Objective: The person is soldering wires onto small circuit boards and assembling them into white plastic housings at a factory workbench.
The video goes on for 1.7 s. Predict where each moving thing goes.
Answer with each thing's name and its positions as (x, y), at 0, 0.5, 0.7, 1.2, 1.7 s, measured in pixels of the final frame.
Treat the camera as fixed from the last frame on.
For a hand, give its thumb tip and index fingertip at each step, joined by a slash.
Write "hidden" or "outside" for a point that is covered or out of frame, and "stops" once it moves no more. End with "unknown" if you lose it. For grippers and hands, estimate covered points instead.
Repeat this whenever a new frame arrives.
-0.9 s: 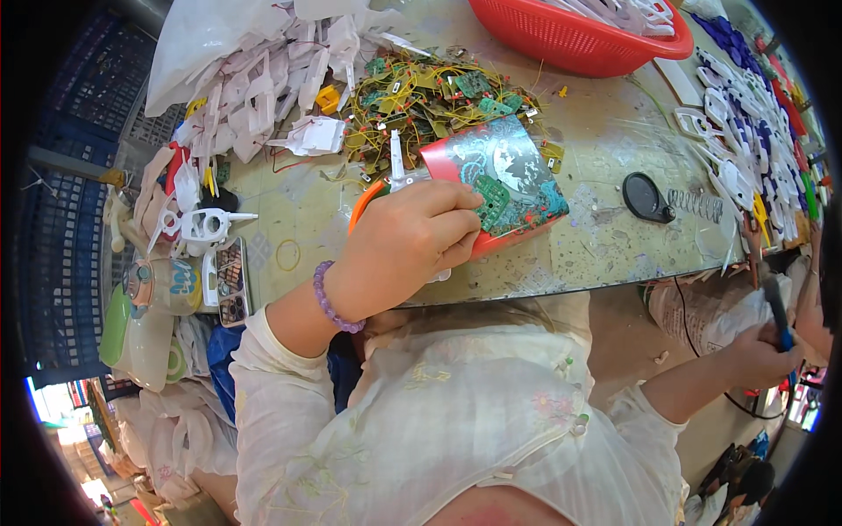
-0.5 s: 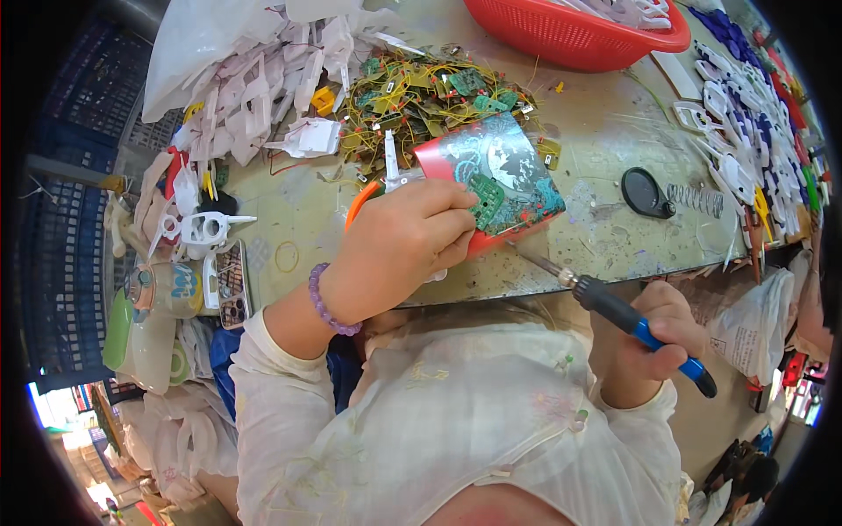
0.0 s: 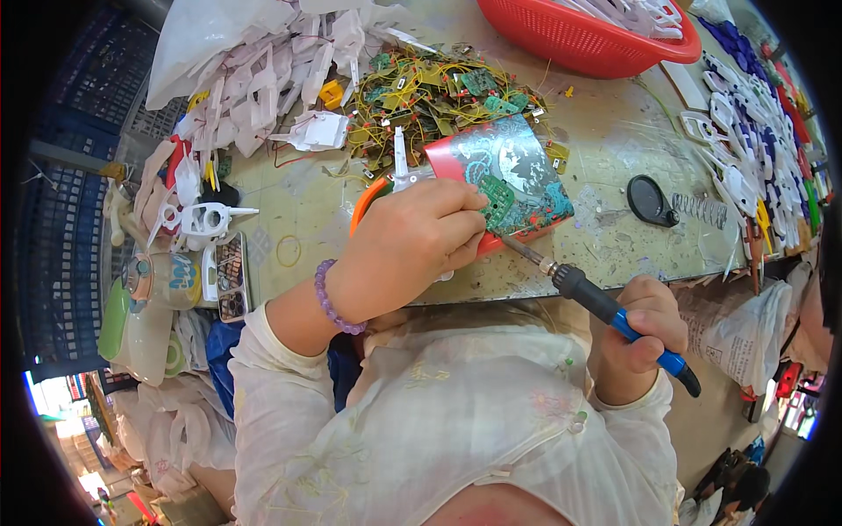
blue and black soldering iron: (596, 301) (592, 306) (574, 319) (570, 330) (613, 301)
right hand: (647, 362)/(635, 314) (640, 372)/(633, 323) (602, 402)/(605, 350) (571, 409)/(592, 365) (634, 390)/(643, 335)

